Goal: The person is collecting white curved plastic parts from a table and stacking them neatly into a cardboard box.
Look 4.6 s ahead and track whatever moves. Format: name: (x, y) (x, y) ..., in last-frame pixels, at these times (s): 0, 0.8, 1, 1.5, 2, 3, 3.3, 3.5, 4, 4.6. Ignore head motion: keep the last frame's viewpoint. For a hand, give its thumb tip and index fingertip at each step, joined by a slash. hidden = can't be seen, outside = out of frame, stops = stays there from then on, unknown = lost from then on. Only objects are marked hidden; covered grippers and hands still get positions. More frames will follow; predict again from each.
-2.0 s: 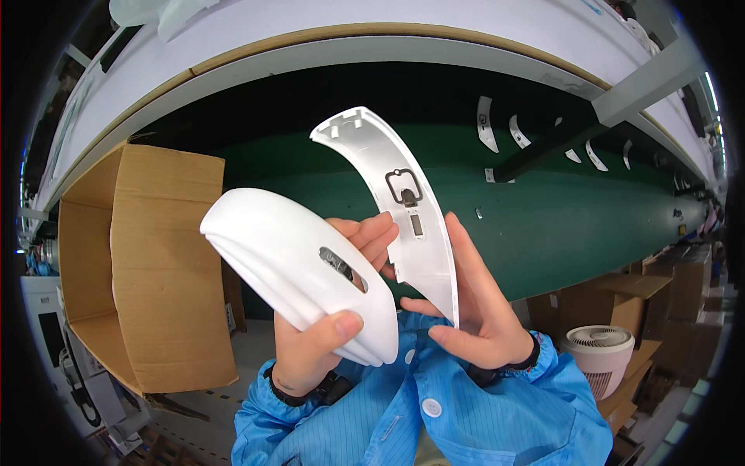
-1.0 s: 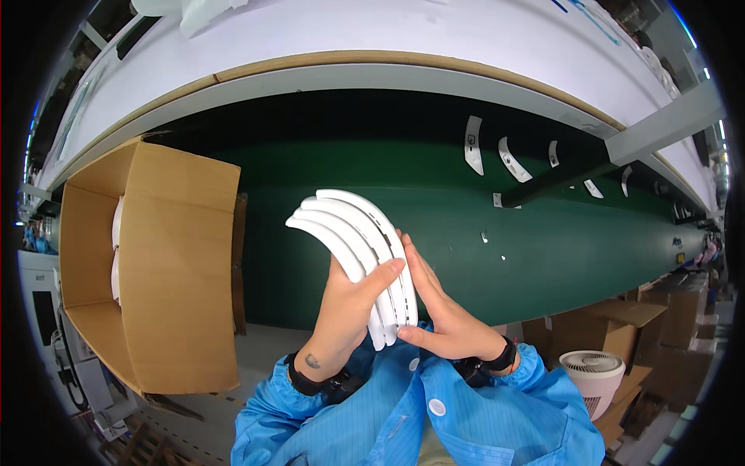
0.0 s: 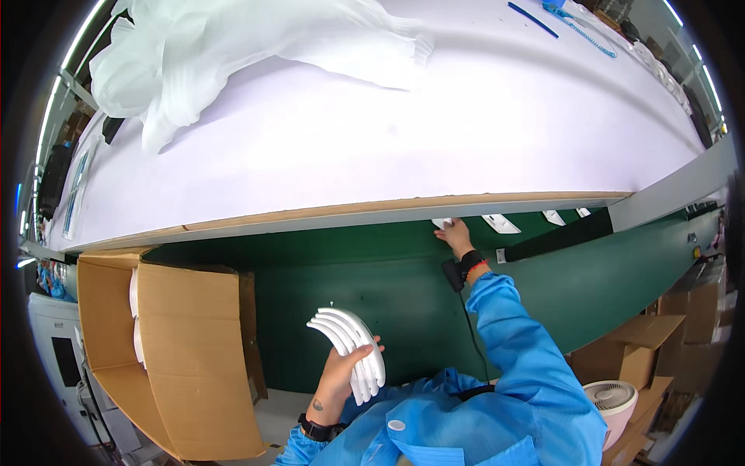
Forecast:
stack of white curved plastic parts: (349, 347) (369, 328) (364, 335) (392, 365) (379, 362) (136, 291) (151, 282) (157, 284) (140, 291) (127, 313)
white curved plastic part: (367, 338) (387, 314) (380, 324) (410, 360) (384, 361) hidden hidden hidden hidden hidden
white curved plastic part: (442, 223) (395, 320) (383, 351) (416, 390) (392, 390) hidden hidden hidden hidden hidden
white curved plastic part: (499, 223) (499, 223) (499, 223) (499, 223) (499, 223) (499, 223) (499, 223) (499, 223) (390, 227) (374, 344)
left hand: (369, 347)/(366, 332) (399, 335)/(389, 308) (386, 342)/(381, 315) (406, 389)/(415, 359) (405, 376)/(370, 346) (159, 301)/(143, 286) (176, 291)/(157, 272) (175, 282)/(156, 271) (134, 294)/(131, 282) (288, 310)/(293, 302)
right hand: (443, 221)/(443, 221) (420, 337)/(416, 298) (413, 378)/(400, 334) (428, 349)/(400, 341) (403, 361)/(383, 343) (419, 313)/(413, 309) (420, 309)/(415, 302) (433, 254)/(447, 249) (413, 221)/(416, 224) (367, 276)/(358, 261)

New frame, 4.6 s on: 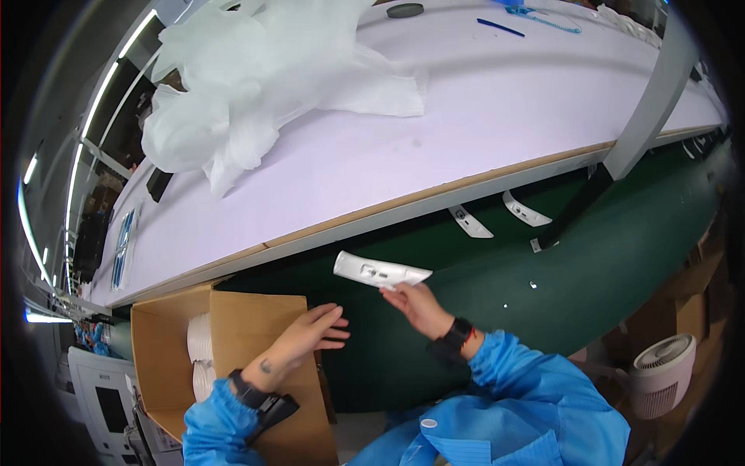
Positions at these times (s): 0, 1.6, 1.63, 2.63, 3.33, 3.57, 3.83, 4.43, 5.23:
white curved plastic part: (380, 271) (309, 326) (309, 327) (299, 325) (311, 331) (304, 331) (301, 331) (302, 327) (328, 340)
white curved plastic part: (469, 221) (339, 291) (335, 292) (308, 321) (320, 326) (314, 326) (309, 326) (310, 317) (334, 336)
white curved plastic part: (524, 211) (524, 211) (524, 211) (454, 236) (300, 321) (297, 323) (304, 318) (312, 301) (322, 333)
white curved plastic part: (605, 176) (605, 176) (605, 176) (605, 176) (605, 176) (605, 176) (605, 176) (520, 217) (359, 322)
left hand: (336, 308)/(340, 310) (310, 303)/(314, 296) (311, 303)/(315, 296) (322, 317)/(324, 308) (326, 313)/(328, 305) (330, 320)/(330, 308) (333, 327)/(329, 312) (328, 322)/(325, 312) (348, 333)/(344, 322)
right hand: (397, 284)/(388, 276) (371, 320)/(353, 289) (369, 323)/(351, 291) (460, 246)/(467, 235) (333, 345)/(334, 302) (360, 326)/(340, 315) (442, 251)/(445, 234) (517, 219)/(516, 220) (404, 325)/(394, 327)

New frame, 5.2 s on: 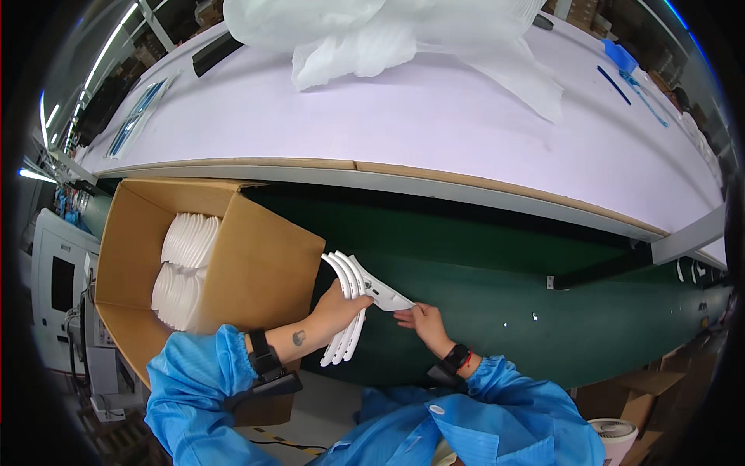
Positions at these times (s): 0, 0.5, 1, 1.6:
white curved plastic part: (354, 297) (353, 285) (364, 284) (368, 291)
white curved plastic part: (362, 295) (366, 287) (381, 288) (374, 300)
white curved plastic part: (380, 290) (391, 292) (417, 325) (361, 336)
left hand: (370, 299)/(364, 284) (374, 282)/(369, 269) (387, 301)/(385, 274) (396, 297)/(398, 280)
right hand: (413, 307)/(400, 305) (419, 314)/(405, 303) (418, 317)/(405, 286) (447, 297)/(412, 274)

